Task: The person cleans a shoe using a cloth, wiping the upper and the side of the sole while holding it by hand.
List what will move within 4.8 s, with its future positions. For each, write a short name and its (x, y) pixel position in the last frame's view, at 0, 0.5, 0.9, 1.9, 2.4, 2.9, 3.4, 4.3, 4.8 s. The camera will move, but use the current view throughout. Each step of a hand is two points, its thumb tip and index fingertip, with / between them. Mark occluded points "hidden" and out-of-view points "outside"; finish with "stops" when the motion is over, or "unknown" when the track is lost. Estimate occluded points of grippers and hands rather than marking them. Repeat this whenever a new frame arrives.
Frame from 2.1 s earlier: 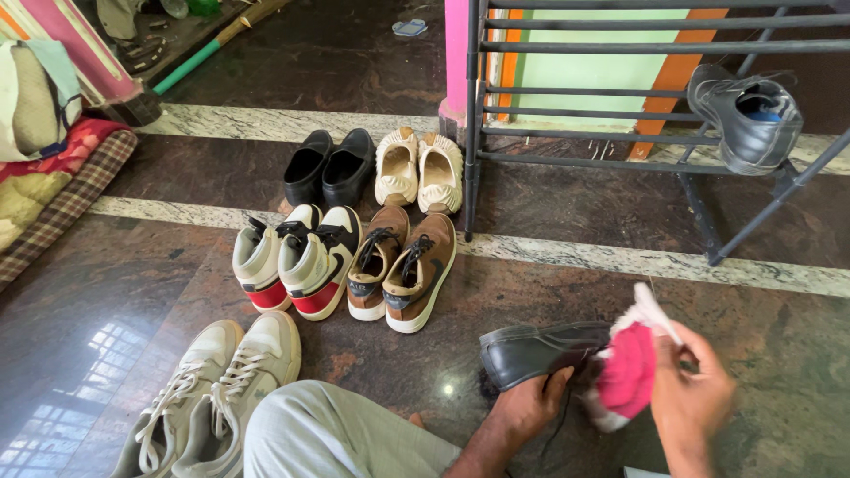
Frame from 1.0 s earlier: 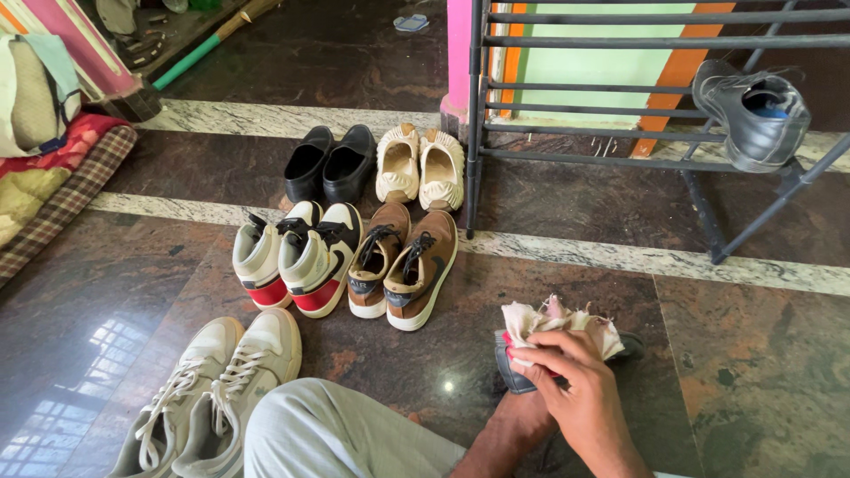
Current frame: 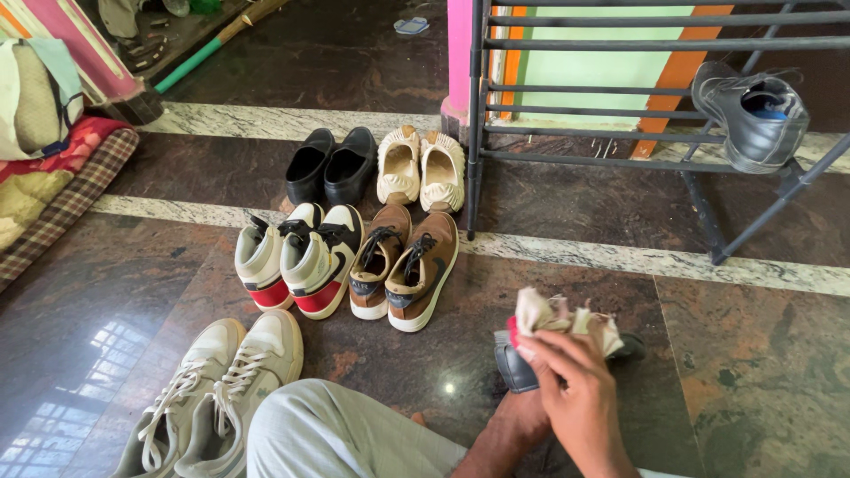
black leather lace-up shoe: (558, 356) (543, 358) (558, 353) (556, 354) (560, 346) (559, 353) (568, 358) (565, 344) (576, 327)
white and red cloth: (560, 325) (586, 326) (543, 324) (567, 330) (639, 329) (620, 331) (576, 332) (652, 330) (592, 331)
left hand: (573, 387)/(576, 363) (575, 382)/(578, 359) (564, 398)/(570, 383) (578, 396)/(581, 364) (574, 380)/(568, 357) (587, 391)/(580, 373) (585, 410)/(588, 385) (566, 353)/(545, 346) (549, 344)/(544, 335)
right hand: (532, 359)/(525, 337) (553, 354)/(545, 332) (519, 357)/(513, 339) (543, 360)/(544, 345) (635, 351)/(650, 336) (614, 354)/(626, 337) (569, 358)/(577, 343) (647, 351)/(669, 337) (587, 360)/(587, 342)

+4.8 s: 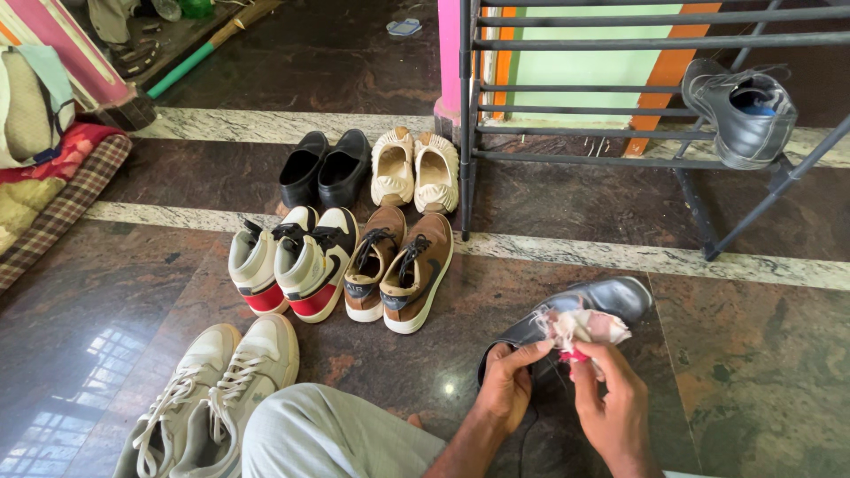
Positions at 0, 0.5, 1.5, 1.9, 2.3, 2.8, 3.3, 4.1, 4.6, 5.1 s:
black leather lace-up shoe: (568, 328) (566, 317) (514, 322) (504, 312) (520, 329) (547, 348) (535, 335) (574, 345) (567, 332) (559, 322)
white and red cloth: (584, 332) (590, 337) (553, 351) (553, 352) (555, 349) (568, 342) (528, 410) (581, 334) (538, 405) (583, 393)
left hand: (542, 346)/(537, 337) (538, 338)/(542, 333) (483, 318)/(531, 333) (519, 326)/(534, 342) (535, 349)/(526, 366) (536, 348)/(544, 365) (524, 336)/(529, 342) (553, 337)/(561, 368) (554, 343)/(549, 353) (539, 336)/(537, 345)
right hand: (580, 361)/(579, 343) (584, 360)/(606, 340) (549, 367)/(553, 355) (554, 373)/(557, 359) (561, 371)/(561, 358) (574, 370)/(577, 358) (545, 423)/(547, 413) (581, 358)/(579, 361) (543, 436)/(549, 433) (581, 400)/(583, 398)

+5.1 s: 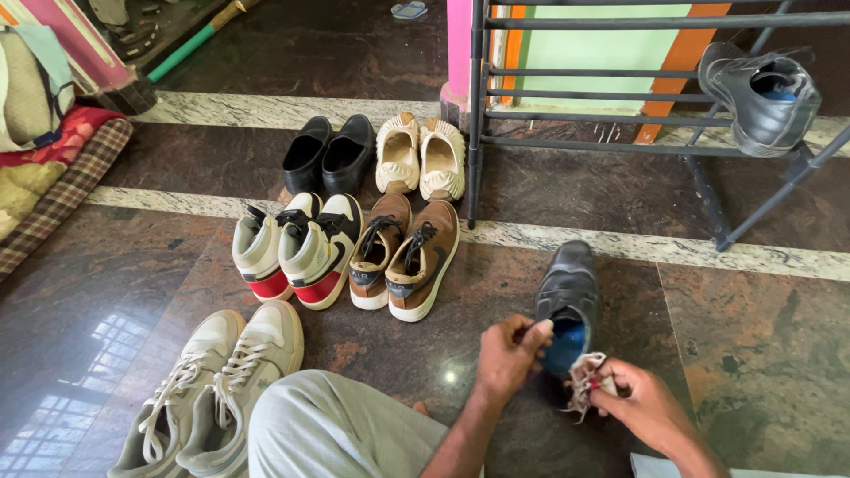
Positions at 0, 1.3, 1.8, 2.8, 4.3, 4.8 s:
black leather lace-up shoe: (566, 312) (576, 320) (575, 325) (620, 314) (679, 311) (708, 326)
white and red cloth: (588, 384) (738, 317) (609, 388) hidden (602, 364) (616, 353)
left hand: (546, 327)/(544, 335) (543, 332)/(536, 322) (559, 360)/(551, 359) (544, 361)/(554, 312) (550, 337)/(552, 325) (572, 346)/(562, 343)
right hand: (587, 391)/(589, 389) (774, 345)/(757, 340) (615, 348)/(627, 394) (597, 369)/(604, 369) (612, 360)/(611, 362) (616, 355)/(624, 357)

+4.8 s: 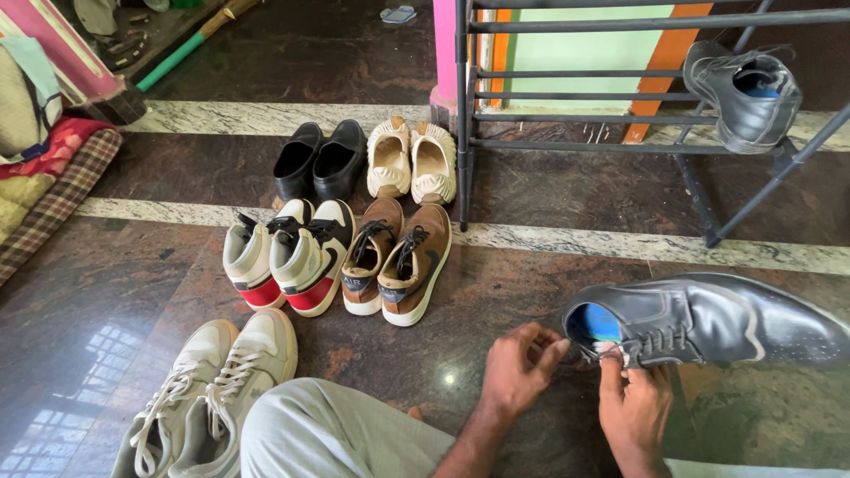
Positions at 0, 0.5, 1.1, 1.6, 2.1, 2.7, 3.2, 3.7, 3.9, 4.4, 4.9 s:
black leather lace-up shoe: (697, 323) (667, 316) (637, 321) (601, 304) (581, 333) (577, 332) (548, 305) (551, 305) (565, 318) (518, 297) (529, 317)
white and red cloth: (607, 352) (592, 357) (589, 365) (586, 371) (589, 404) (634, 332) (612, 325) (654, 355) (627, 345) (569, 327) (591, 341)
left hand: (563, 346)/(554, 343) (569, 371)/(559, 331) (563, 375)/(557, 359) (563, 354)/(539, 373) (554, 339)/(528, 366) (557, 362)/(542, 337) (536, 345)/(548, 320) (562, 388)/(557, 363) (579, 375)/(573, 356) (544, 338)/(541, 326) (570, 360)/(569, 343)
right hand: (608, 354)/(615, 355) (596, 356)/(602, 352) (601, 360)/(606, 357) (600, 358)/(609, 370) (592, 368)/(610, 393) (625, 334)/(637, 325) (641, 348)/(655, 343) (672, 341)/(681, 345) (640, 337)/(629, 335) (573, 350)/(583, 333) (603, 342)/(605, 324)

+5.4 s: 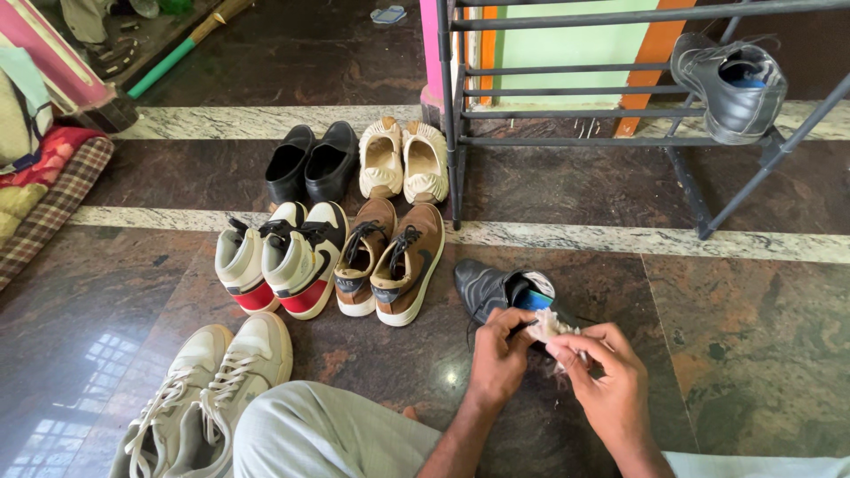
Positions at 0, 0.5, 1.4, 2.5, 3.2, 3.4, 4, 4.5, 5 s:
black leather lace-up shoe: (507, 297) (508, 298) (511, 304) (515, 312) (564, 321) (562, 321) (576, 353) (575, 349) (578, 341)
white and red cloth: (552, 336) (552, 362) (569, 376) (546, 372) (569, 405) (583, 392) (612, 420) (613, 429) (626, 427)
left hand: (535, 333)/(534, 318) (531, 322)/(528, 313) (544, 343)/(541, 331) (556, 379)/(535, 360) (543, 397)/(544, 375) (542, 394)/(541, 373) (558, 402)/(541, 387) (549, 381)/(542, 362) (555, 367)/(542, 353)
right hand: (557, 350)/(560, 338) (563, 354)/(562, 343) (591, 355)/(590, 351) (561, 375)/(554, 369) (587, 346)/(567, 366) (601, 344)/(590, 357) (578, 366)/(581, 361) (571, 391)/(586, 384) (602, 375)/(603, 375)

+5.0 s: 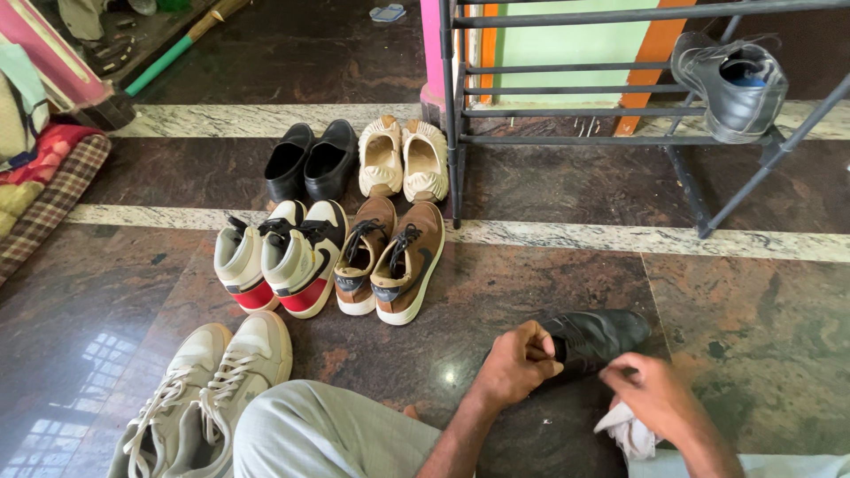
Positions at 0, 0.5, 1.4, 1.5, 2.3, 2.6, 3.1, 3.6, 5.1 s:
black leather lace-up shoe: (582, 341) (569, 348) (569, 345) (556, 340) (580, 321) (584, 322) (583, 327) (582, 323) (577, 321)
white and red cloth: (628, 428) (609, 362) (637, 322) (618, 312) (550, 315) (519, 323) (566, 324) (538, 323) (549, 341)
left hand: (558, 367)/(545, 353) (558, 392)/(546, 366) (550, 353)/(521, 332) (544, 338)/(521, 317) (567, 371)/(515, 319) (560, 374)/(548, 343) (573, 385)/(512, 315) (565, 375)/(525, 313) (557, 372)/(523, 306)
right hand: (605, 376)/(606, 376) (595, 308)/(660, 252) (656, 324)/(660, 309) (629, 324)/(631, 307) (569, 338)/(567, 319) (536, 351)/(533, 331) (578, 335)/(579, 318) (559, 340)/(557, 322) (566, 349)/(564, 341)

